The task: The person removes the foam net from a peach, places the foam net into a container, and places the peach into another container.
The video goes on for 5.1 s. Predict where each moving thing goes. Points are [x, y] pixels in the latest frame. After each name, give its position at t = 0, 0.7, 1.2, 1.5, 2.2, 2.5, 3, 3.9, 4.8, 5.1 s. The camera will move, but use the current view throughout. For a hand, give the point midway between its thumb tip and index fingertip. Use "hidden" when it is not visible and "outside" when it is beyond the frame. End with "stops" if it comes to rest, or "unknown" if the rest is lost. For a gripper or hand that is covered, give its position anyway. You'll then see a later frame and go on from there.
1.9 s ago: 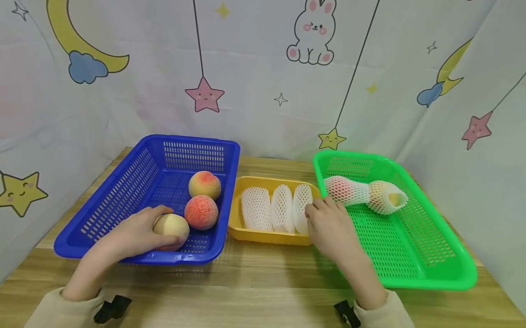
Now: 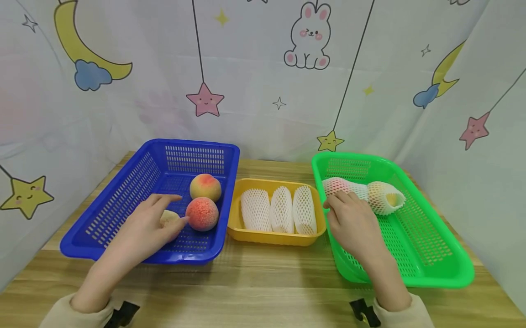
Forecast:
white foam net sleeve: [347, 189] [347, 189] [347, 189] [347, 189] [347, 189] [347, 189] [347, 189] [347, 189] [331, 197] [332, 199]
left hand: [183, 207] [215, 216] [234, 223] [235, 229] stops
right hand: [323, 207] [324, 207] [329, 215] [332, 219] [341, 244] [341, 244] [344, 206] [325, 188] [320, 192] [321, 191]

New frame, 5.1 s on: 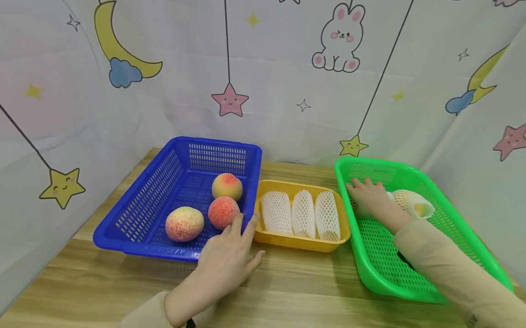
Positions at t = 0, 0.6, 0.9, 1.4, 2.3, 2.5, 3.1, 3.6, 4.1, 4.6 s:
large red and cream peach: hidden hidden hidden [365, 195] [369, 196] [369, 197] [368, 210] [369, 214] [366, 217] [363, 214]
white foam net sleeve: [356, 205] [356, 204] [357, 203] [362, 196] [369, 197] [369, 198] [369, 211] [370, 215] [367, 218] [364, 216]
right hand: [343, 197] [343, 198] [344, 198] [351, 193] [358, 195] [359, 196] [352, 208] [353, 214] [348, 216] [347, 212]

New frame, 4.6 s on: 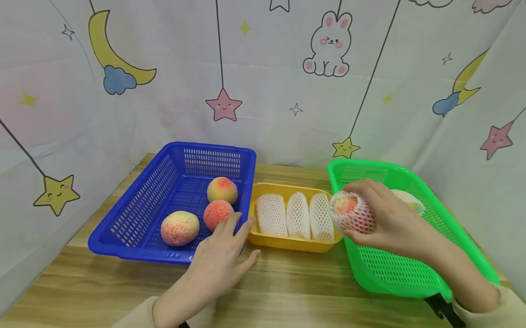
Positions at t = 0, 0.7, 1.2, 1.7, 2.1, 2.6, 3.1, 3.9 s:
large red and cream peach: [353, 212] [356, 216] [350, 213] [341, 209] [332, 205] [321, 205] [318, 206] [310, 210]
white foam net sleeve: [354, 214] [355, 217] [347, 218] [338, 213] [328, 211] [317, 211] [316, 213] [311, 216]
left hand: [253, 233] [262, 240] [273, 243] [285, 243] [292, 241] [286, 227] [289, 225] [285, 225]
right hand: [339, 211] [338, 211] [334, 208] [334, 197] [332, 192] [323, 195] stops

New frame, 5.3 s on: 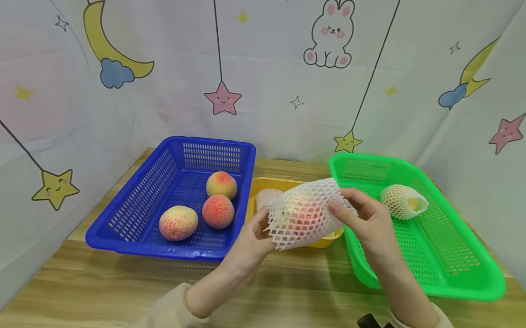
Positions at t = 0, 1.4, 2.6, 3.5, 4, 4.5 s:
large red and cream peach: [302, 215] [298, 217] [295, 218] [293, 218] stops
white foam net sleeve: [308, 214] [313, 214] [323, 209] [327, 208] [329, 206] [334, 203]
right hand: [322, 200] [335, 202] [350, 197] [355, 195] [359, 194] [363, 193]

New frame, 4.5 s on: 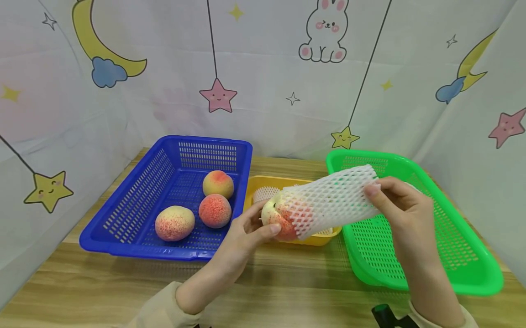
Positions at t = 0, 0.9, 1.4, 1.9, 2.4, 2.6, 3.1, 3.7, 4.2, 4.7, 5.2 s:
large red and cream peach: [287, 216] [281, 210] [261, 190] [217, 177] [174, 174] [166, 179] [147, 193] [145, 203] [145, 206] [153, 214] [174, 200]
white foam net sleeve: [330, 201] [346, 196] [346, 181] [310, 185] [281, 187] [277, 188] [266, 194] [257, 202] [257, 205] stops
left hand: [275, 211] [269, 205] [248, 189] [206, 176] [166, 175] [160, 178] [143, 190] [144, 201] stops
right hand: [359, 191] [372, 187] [369, 183] [324, 198] [293, 207] [286, 208] [273, 209] [251, 212] [255, 216] [254, 215] [265, 202]

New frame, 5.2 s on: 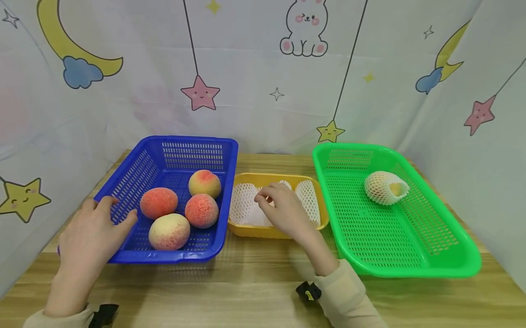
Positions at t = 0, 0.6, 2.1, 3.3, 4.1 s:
left hand: [125, 207] [124, 201] [194, 206] [231, 219] [228, 222]
right hand: [252, 199] [260, 193] [269, 189] [291, 196] [319, 222]

